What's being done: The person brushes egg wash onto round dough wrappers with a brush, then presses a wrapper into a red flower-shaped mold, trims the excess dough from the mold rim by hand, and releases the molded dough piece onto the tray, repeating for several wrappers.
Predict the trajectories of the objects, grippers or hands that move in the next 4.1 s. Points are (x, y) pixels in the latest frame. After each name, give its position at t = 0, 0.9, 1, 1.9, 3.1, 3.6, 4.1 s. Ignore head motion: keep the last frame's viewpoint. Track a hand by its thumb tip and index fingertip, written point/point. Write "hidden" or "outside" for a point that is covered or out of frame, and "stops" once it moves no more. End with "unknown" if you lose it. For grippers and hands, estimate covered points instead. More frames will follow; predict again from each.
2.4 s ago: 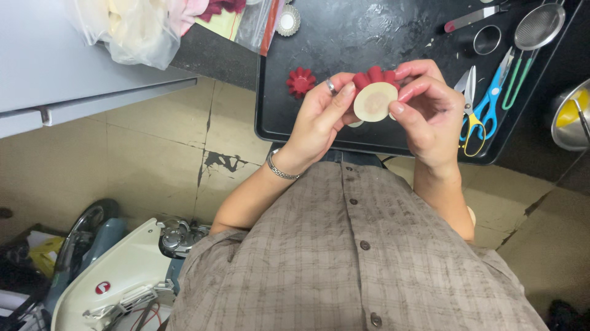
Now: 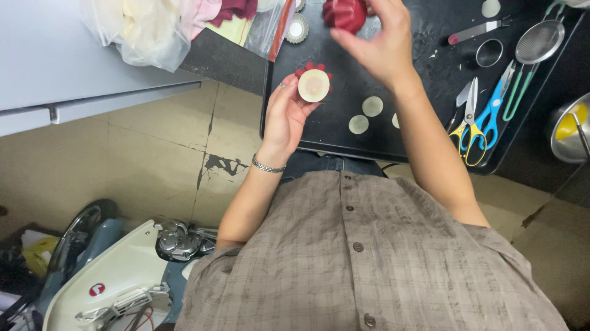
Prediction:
stack of red flower molds: (312, 75) (352, 109) (356, 120) (320, 86) (365, 92) (367, 92) (372, 98)
red flower mold: hidden (358, 112) (357, 126) (321, 88) (365, 92) (367, 92) (372, 98)
left hand: (293, 81)/(308, 69) (356, 132)/(349, 106) (358, 146)/(351, 123) (321, 99)/(316, 90) (340, 97)/(350, 98) (341, 98)/(351, 99) (346, 104)/(361, 104)

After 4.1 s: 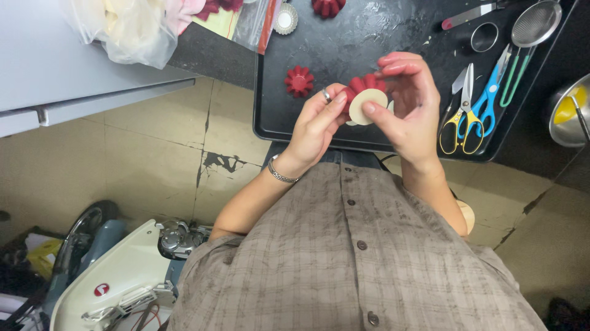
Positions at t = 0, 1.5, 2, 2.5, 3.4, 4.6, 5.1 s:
stack of red flower molds: (365, 88) (299, 77) (305, 75) (303, 76) (327, 88) (329, 88) (323, 76)
red flower mold: (365, 88) (299, 77) (305, 75) (303, 76) hidden hidden hidden
red flower mold: (328, 6) hidden (332, 5) (331, 10) (337, 92) (331, 89) (324, 76)
round dough wrapper: (368, 107) (304, 88) (309, 86) (308, 87) hidden hidden hidden
left hand: (339, 95)/(354, 95) (279, 86)/(287, 83) (282, 83)/(292, 79) (282, 84)/(292, 81) (310, 95)/(328, 91) (332, 94)/(325, 87) (319, 78)/(317, 74)

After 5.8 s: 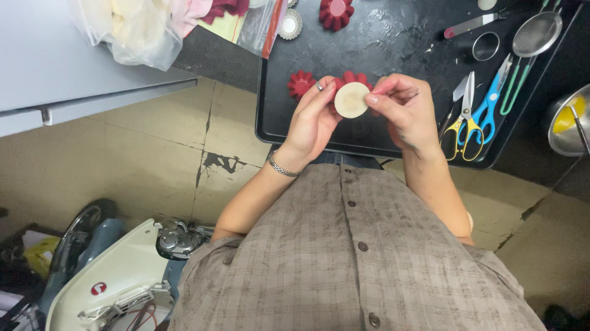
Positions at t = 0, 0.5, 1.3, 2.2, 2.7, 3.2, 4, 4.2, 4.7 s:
stack of red flower molds: (353, 84) (356, 87) (350, 91) (342, 87) (323, 89) (309, 85) (342, 99) (345, 103) (369, 153)
red flower mold: (353, 84) (356, 87) (350, 91) (342, 87) (323, 89) (309, 85) hidden hidden hidden
red flower mold: (336, 12) (336, 12) (336, 12) (336, 12) (337, 12) (343, 40) (355, 103) (352, 106) (369, 160)
round dough wrapper: (352, 100) (358, 104) (351, 109) (341, 106) (324, 104) (308, 98) hidden hidden hidden
left hand: (328, 84)/(341, 84) (333, 88)/(346, 87) (326, 94)/(337, 94) (318, 92)/(326, 87) (320, 106)/(321, 88) (304, 100)/(305, 84) (326, 100)/(340, 94) (350, 125)/(345, 100) (362, 175)/(358, 151)
right hand: (370, 98)/(374, 96) (369, 102)/(385, 85) (357, 113)/(372, 80) (359, 104)/(365, 102) (340, 31)/outside unknown

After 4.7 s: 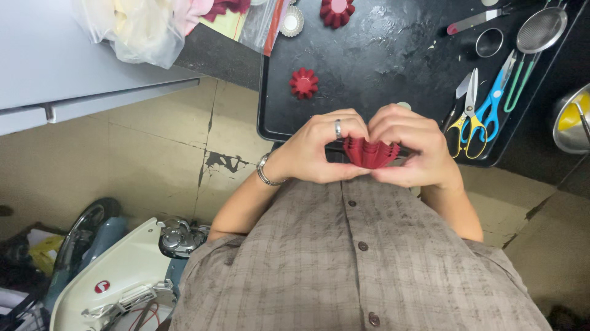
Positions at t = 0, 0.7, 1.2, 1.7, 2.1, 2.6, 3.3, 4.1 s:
stack of red flower molds: (371, 150) (334, 80) (345, 81) (372, 88) (371, 89) (368, 90) stops
red flower mold: (371, 156) (336, 81) (347, 81) (373, 88) (372, 89) (368, 90) stops
round dough wrapper: (403, 108) (397, 111) (378, 122) (371, 105) (370, 108) stops
left hand: (364, 171)/(360, 148) (339, 94)/(330, 82) (324, 78)/(331, 80) (345, 89)/(352, 93) (344, 92)/(353, 95) (343, 94)/(354, 95) (342, 94)/(352, 95) (339, 95)/(349, 97)
right hand: (370, 168)/(381, 148) (397, 114)/(406, 108) (388, 128)/(391, 126) (385, 108)/(391, 109) (387, 108)/(395, 104) (377, 107)/(390, 97) (380, 102)/(387, 94) (381, 104)/(394, 94)

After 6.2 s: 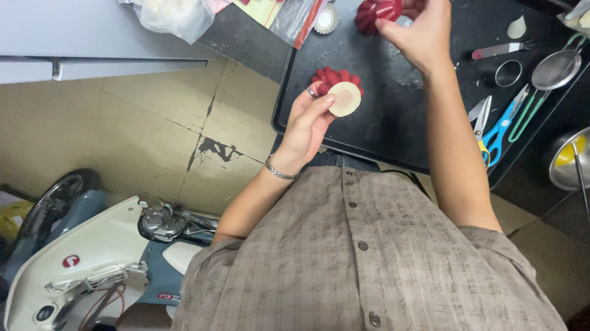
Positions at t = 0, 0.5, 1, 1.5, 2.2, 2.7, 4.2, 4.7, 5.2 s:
stack of red flower molds: (337, 83) (352, 82) (356, 96) (365, 155) (313, 108) (305, 108) stops
red flower mold: (337, 83) (352, 82) hidden hidden hidden hidden hidden hidden hidden
red flower mold: (381, 11) (372, 103) (365, 101) (365, 162) (312, 108) (305, 108) stops
clear zip bag with red seal: (297, 19) (297, 19) (297, 19) (297, 19) (297, 19) outside outside outside (301, 7)
stack of dough wrappers: hidden hidden hidden hidden hidden hidden outside (338, 42) (360, 87)
left hand: (328, 98)/(337, 84) (339, 98)/(343, 90) (356, 114)/(355, 99) (361, 175)/(353, 154) (317, 118)/(311, 97) (328, 1)/outside outside (328, 38)/(325, 13) (376, 86)/(369, 75)
right hand: (376, 21)/outside (358, 120)/(392, 84) (360, 122)/(382, 93) (369, 172)/(380, 155) (310, 69)/(309, 53) (343, 8)/outside outside (329, 47)/(325, 28) (405, 88)/(417, 66)

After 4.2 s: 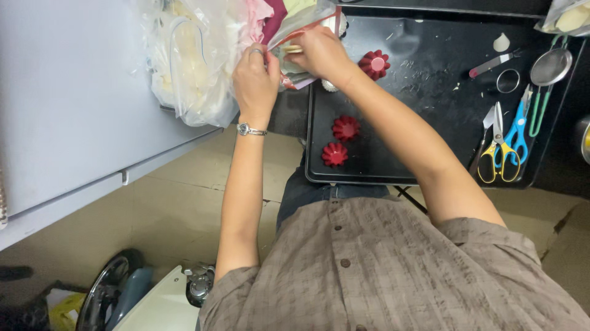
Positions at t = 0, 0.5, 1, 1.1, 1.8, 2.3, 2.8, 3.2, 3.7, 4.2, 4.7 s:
clear zip bag with red seal: (302, 46) (326, 52) (314, 78) stops
stack of dough wrappers: (294, 50) (350, 94) (376, 123) (383, 116) (396, 122) (388, 114) (381, 107) (382, 119) (384, 132) (373, 133) (374, 138)
round dough wrapper: hidden hidden (426, 107) (434, 106) (436, 111) (426, 92) (432, 92) stops
round dough wrapper: hidden hidden (414, 115) (419, 114) (418, 119) (402, 93) stops
round dough wrapper: hidden hidden hidden hidden hidden hidden (398, 108) (413, 114) (428, 115) stops
round dough wrapper: hidden hidden hidden hidden hidden hidden hidden hidden (399, 125) (388, 128) (389, 128)
left hand: (269, 50)/(265, 49) (341, 93)/(333, 75) (391, 118)/(381, 110) (400, 112)/(396, 100) (416, 106)/(412, 114) (405, 83)/(399, 73) (394, 96)/(393, 84) (398, 111)/(397, 99) (398, 118)/(400, 119) (378, 116)/(381, 115) (392, 124)/(391, 123)
right hand: (281, 55)/(281, 41) (343, 99)/(336, 85) (418, 114)/(422, 93) (425, 114)/(433, 88) (423, 118)/(431, 113) (411, 86)/(421, 80) (404, 114)/(410, 83) (404, 111)/(403, 111) (404, 124)/(402, 123) (404, 129)/(409, 125) (394, 127)/(395, 123)

